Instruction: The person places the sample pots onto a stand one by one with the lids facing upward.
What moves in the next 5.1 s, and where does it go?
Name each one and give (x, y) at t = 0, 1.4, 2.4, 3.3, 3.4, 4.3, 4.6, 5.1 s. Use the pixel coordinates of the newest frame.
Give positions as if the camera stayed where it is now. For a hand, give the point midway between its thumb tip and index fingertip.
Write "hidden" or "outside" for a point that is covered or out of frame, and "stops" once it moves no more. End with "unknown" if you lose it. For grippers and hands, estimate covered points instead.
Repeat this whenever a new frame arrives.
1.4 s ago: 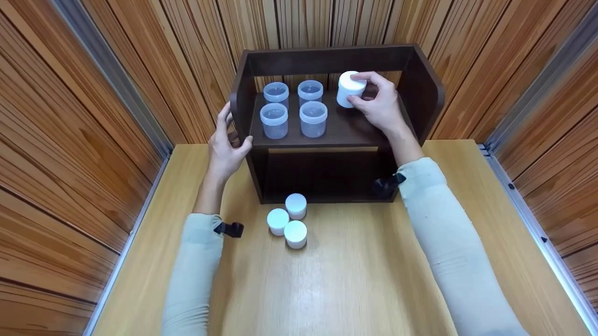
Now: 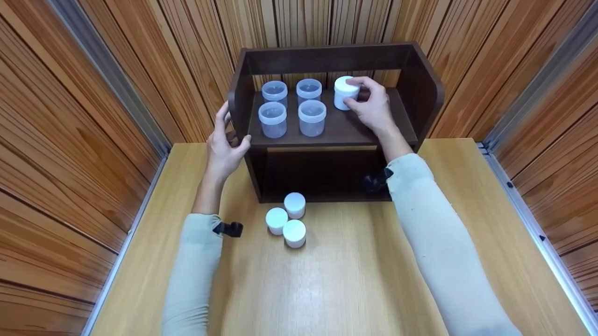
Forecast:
right hand: (350, 92) (353, 95) (362, 118) (340, 187) (337, 195) (317, 227) (312, 234) (302, 238)

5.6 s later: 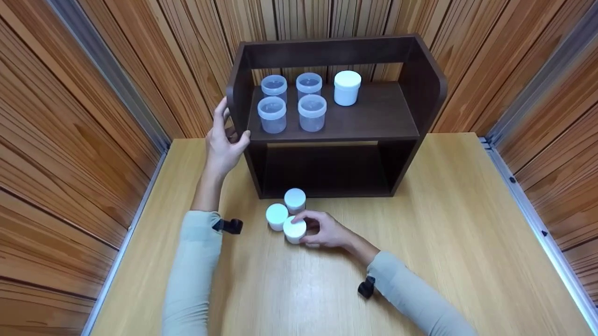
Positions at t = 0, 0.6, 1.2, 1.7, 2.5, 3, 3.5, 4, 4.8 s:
white sample pot with lid: (294, 230) (297, 227) (302, 215) (312, 200) (340, 163) (350, 137) (358, 107) (354, 105) (351, 110)
right hand: (300, 233) (303, 230) (308, 218) (318, 204) (348, 167) (358, 139) (364, 110) (360, 105) (357, 109)

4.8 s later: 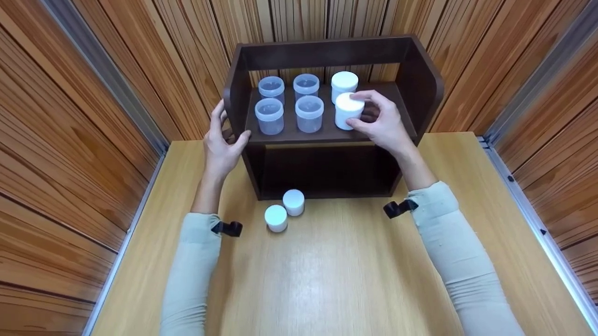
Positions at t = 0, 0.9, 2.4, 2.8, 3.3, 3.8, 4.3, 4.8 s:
right hand: (354, 110) (358, 111) (339, 188) (318, 198) (304, 201) (299, 203) stops

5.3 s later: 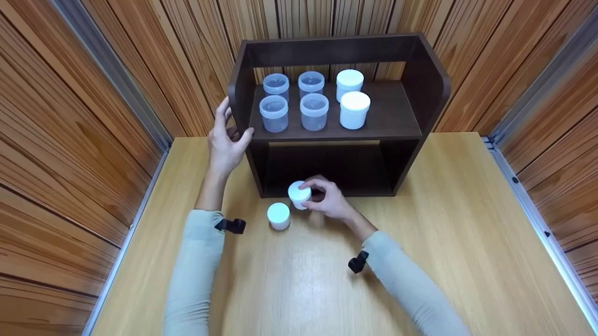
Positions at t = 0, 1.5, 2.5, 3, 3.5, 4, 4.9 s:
white sample pot with lid: (300, 195) (362, 175) (396, 111) (393, 90) (390, 84) (387, 86) (385, 88)
right hand: (306, 198) (367, 180) (401, 111) (397, 88) (393, 82) (388, 84) (385, 86)

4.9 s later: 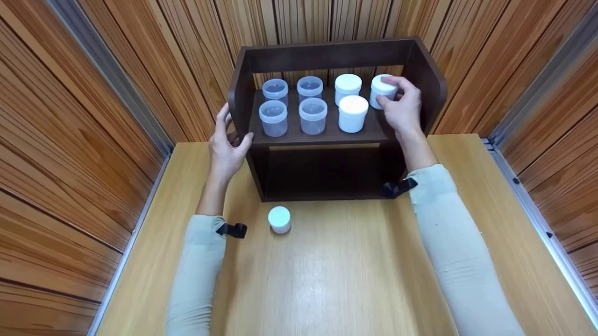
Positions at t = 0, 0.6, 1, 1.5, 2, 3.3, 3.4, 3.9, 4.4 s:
right hand: (383, 90) (383, 89) (387, 90) (393, 104) (399, 126) (335, 206) (330, 210) (311, 216) (295, 219)

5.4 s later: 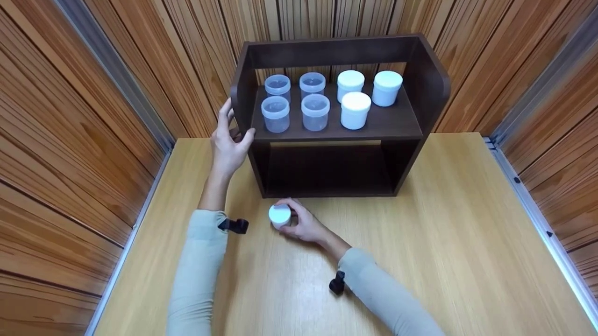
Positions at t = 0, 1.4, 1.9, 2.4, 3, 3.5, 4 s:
white sample pot with lid: (280, 217) (292, 212) (305, 201) (321, 194) (343, 184) (364, 164) (389, 136)
right hand: (281, 219) (292, 216) (303, 206) (319, 200) (341, 189) (362, 170) (387, 141)

